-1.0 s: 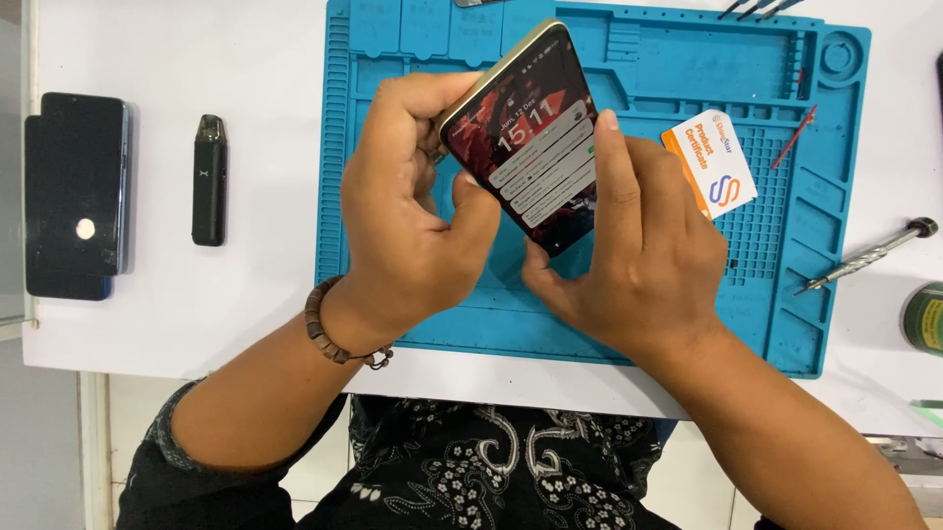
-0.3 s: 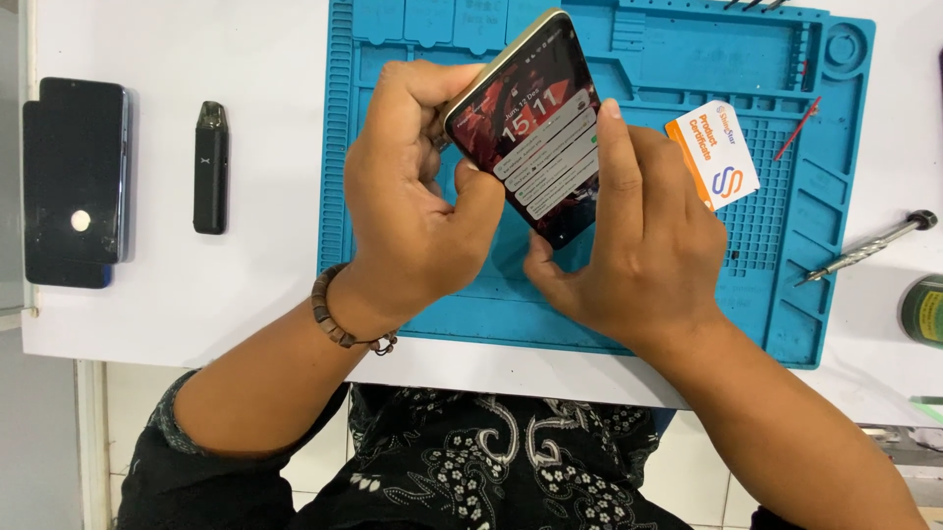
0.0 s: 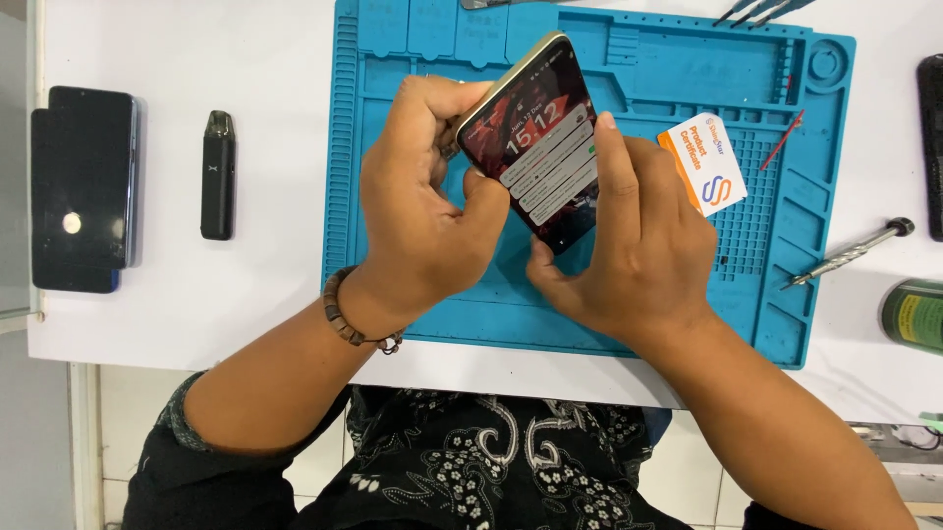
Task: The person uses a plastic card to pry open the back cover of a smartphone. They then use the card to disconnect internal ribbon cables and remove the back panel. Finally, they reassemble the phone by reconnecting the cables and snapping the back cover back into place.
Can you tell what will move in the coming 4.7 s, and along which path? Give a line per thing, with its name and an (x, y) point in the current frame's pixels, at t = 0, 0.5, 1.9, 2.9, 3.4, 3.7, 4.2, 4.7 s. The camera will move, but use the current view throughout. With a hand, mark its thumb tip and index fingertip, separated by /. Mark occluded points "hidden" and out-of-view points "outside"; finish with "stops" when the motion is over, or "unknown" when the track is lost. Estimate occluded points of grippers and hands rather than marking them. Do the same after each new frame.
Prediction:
gold-edged smartphone without back cover: (538, 144) (563, 127) (662, 67) (706, 122) (712, 104) (741, 63) (758, 57) (723, 78)
left hand: (477, 167)/(490, 104) (494, 141)/(511, 75) (594, 39)/outside (609, 21)/outside outside (710, 142)/(789, 19) (769, 267)/(865, 126) (724, 128)/outside
right hand: (542, 223)/(607, 124) (559, 220)/(621, 108) (597, 175)/(731, 53) (795, 230)/(638, 120) (786, 216)/(641, 112) (729, 201)/(665, 134) (790, 193)/(699, 143) (685, 210)/(696, 72)

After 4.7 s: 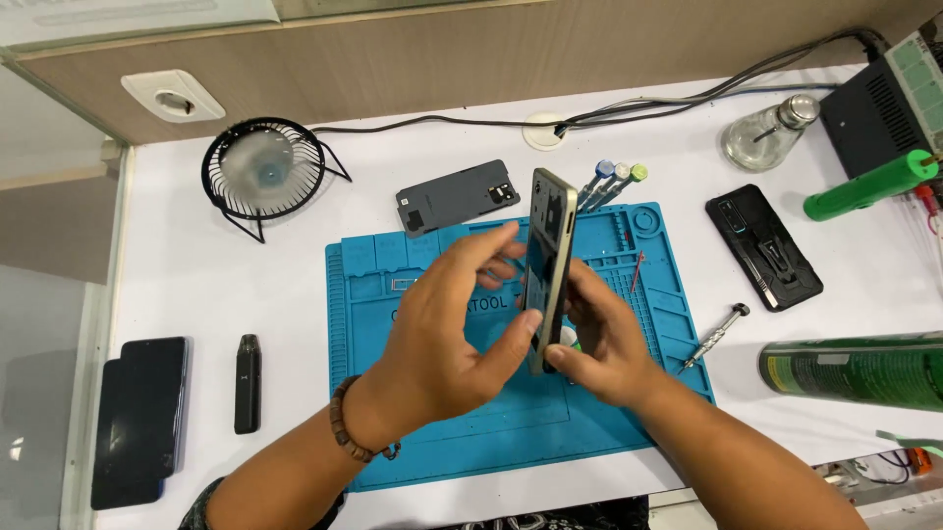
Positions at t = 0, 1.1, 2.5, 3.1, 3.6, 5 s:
gold-edged smartphone without back cover: (548, 268) (527, 255) (524, 256) (521, 261) stops
left hand: (531, 314)/(513, 230) (503, 289)/(502, 206) (483, 271)/(492, 207) (487, 290)/(489, 224) (482, 285)/(493, 222) (468, 270)/(484, 224)
right hand: (549, 346)/(537, 263) (515, 333)/(551, 241) (513, 320)/(563, 242) (512, 319)/(559, 245) (519, 319)/(556, 246) (514, 313)/(558, 245)

